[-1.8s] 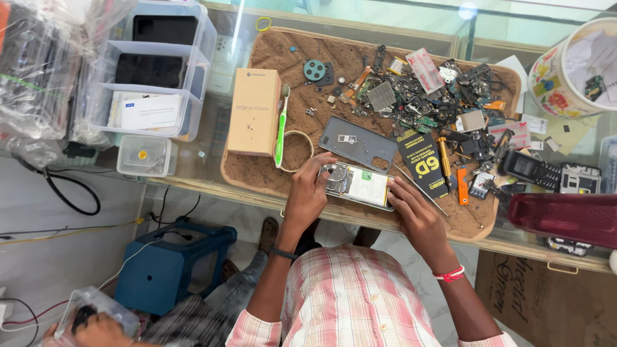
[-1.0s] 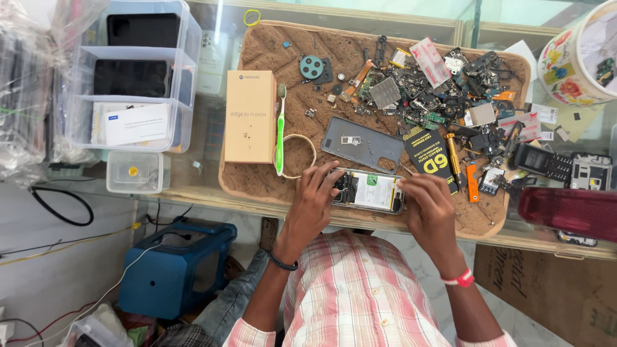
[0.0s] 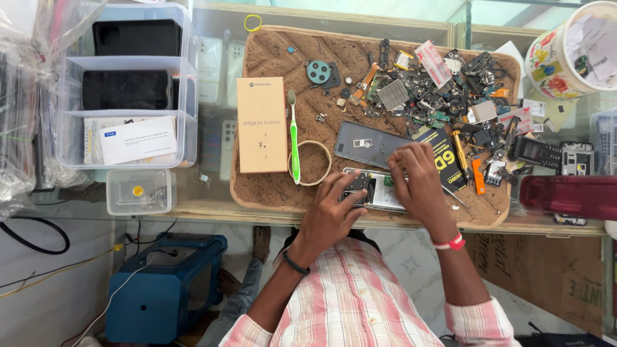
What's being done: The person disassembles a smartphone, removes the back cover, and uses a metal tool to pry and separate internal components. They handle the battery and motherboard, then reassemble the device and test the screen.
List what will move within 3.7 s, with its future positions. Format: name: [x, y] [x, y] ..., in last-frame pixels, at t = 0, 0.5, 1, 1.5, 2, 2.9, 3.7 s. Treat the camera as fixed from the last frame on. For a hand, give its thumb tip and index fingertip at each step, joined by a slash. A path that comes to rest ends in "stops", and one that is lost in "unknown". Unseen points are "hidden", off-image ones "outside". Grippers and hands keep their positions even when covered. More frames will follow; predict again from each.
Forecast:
left hand: [365, 213]/[362, 193] [351, 200]/[353, 190] stops
right hand: [392, 162]/[395, 161] [373, 195]/[371, 186] [379, 197]/[371, 189] [378, 205]/[369, 192] [378, 205]/[368, 192] [383, 201]/[375, 192] [380, 181]/[378, 176]

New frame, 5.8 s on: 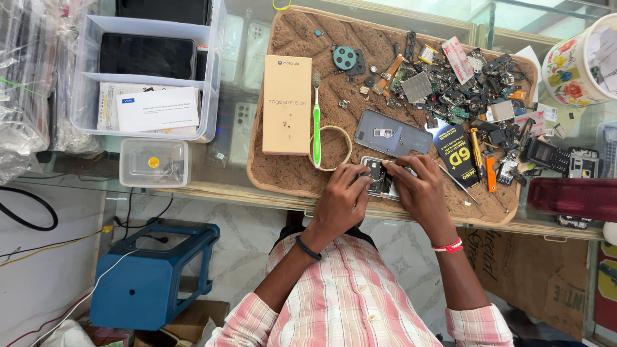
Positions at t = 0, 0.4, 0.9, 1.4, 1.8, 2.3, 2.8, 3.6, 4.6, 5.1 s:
right hand: [394, 176]/[385, 161] [399, 162]/[397, 152] [390, 154]/[391, 148] [389, 194]/[392, 190] [386, 199]/[384, 190] [388, 201]/[383, 191] [388, 204]/[383, 194] [387, 204]/[383, 194] [409, 145]/[409, 142] [409, 145]/[410, 141]

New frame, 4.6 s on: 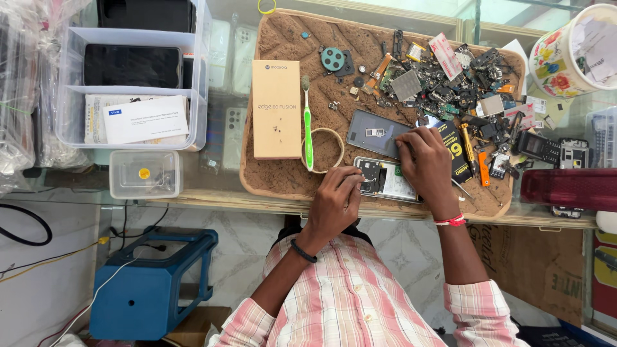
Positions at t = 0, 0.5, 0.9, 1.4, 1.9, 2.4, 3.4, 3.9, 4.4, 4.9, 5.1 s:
right hand: [400, 142]/[400, 139] [400, 143]/[400, 139] [393, 141]/[397, 137] [402, 138]/[406, 138] [373, 177]/[374, 171] [372, 180]/[367, 172] [397, 139]/[398, 135] [392, 139]/[394, 138] [366, 162]/[368, 156] [370, 164]/[369, 156] [371, 168]/[367, 158]

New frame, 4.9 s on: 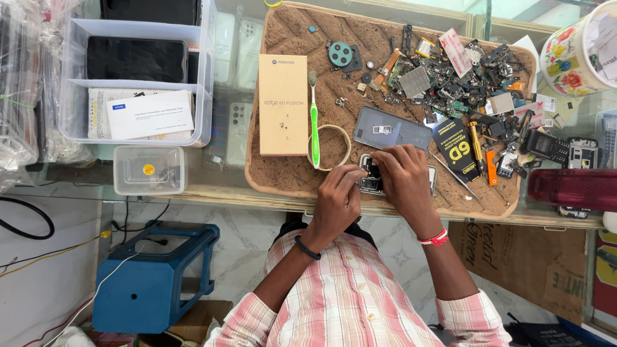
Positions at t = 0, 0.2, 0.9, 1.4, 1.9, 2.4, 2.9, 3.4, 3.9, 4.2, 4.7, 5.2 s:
right hand: [376, 162]/[375, 154] [377, 165]/[373, 156] [378, 127]/[377, 119] [374, 121]/[379, 117] [368, 177]/[369, 170] [373, 183]/[365, 171] [375, 184]/[366, 173] [376, 187]/[364, 174] [368, 196]/[362, 179] [360, 194]/[363, 180] stops

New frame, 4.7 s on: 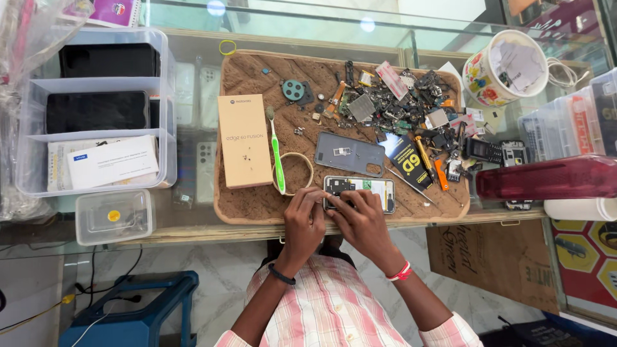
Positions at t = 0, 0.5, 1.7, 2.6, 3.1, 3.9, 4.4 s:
right hand: [332, 214]/[330, 195] [331, 211]/[333, 197] [334, 160]/[339, 157] [339, 210]/[335, 203] [344, 212]/[336, 204] [364, 178]/[362, 167] [369, 156]/[368, 149]

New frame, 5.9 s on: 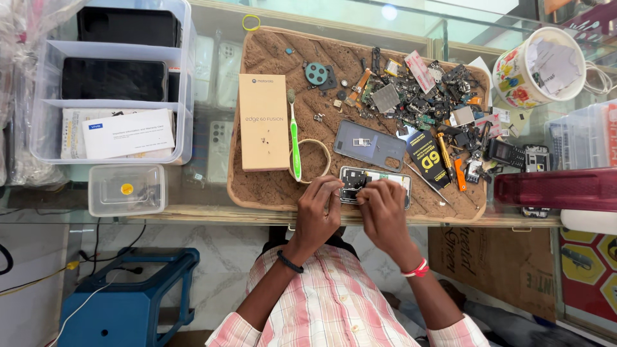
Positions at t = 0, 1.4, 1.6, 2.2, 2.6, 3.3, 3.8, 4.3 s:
right hand: [361, 198]/[362, 194] [355, 209]/[353, 199] [354, 213]/[354, 200] [381, 148]/[382, 142] [374, 142]/[376, 139] [392, 178]/[393, 177] [381, 192]/[382, 189] [420, 184]/[421, 182]

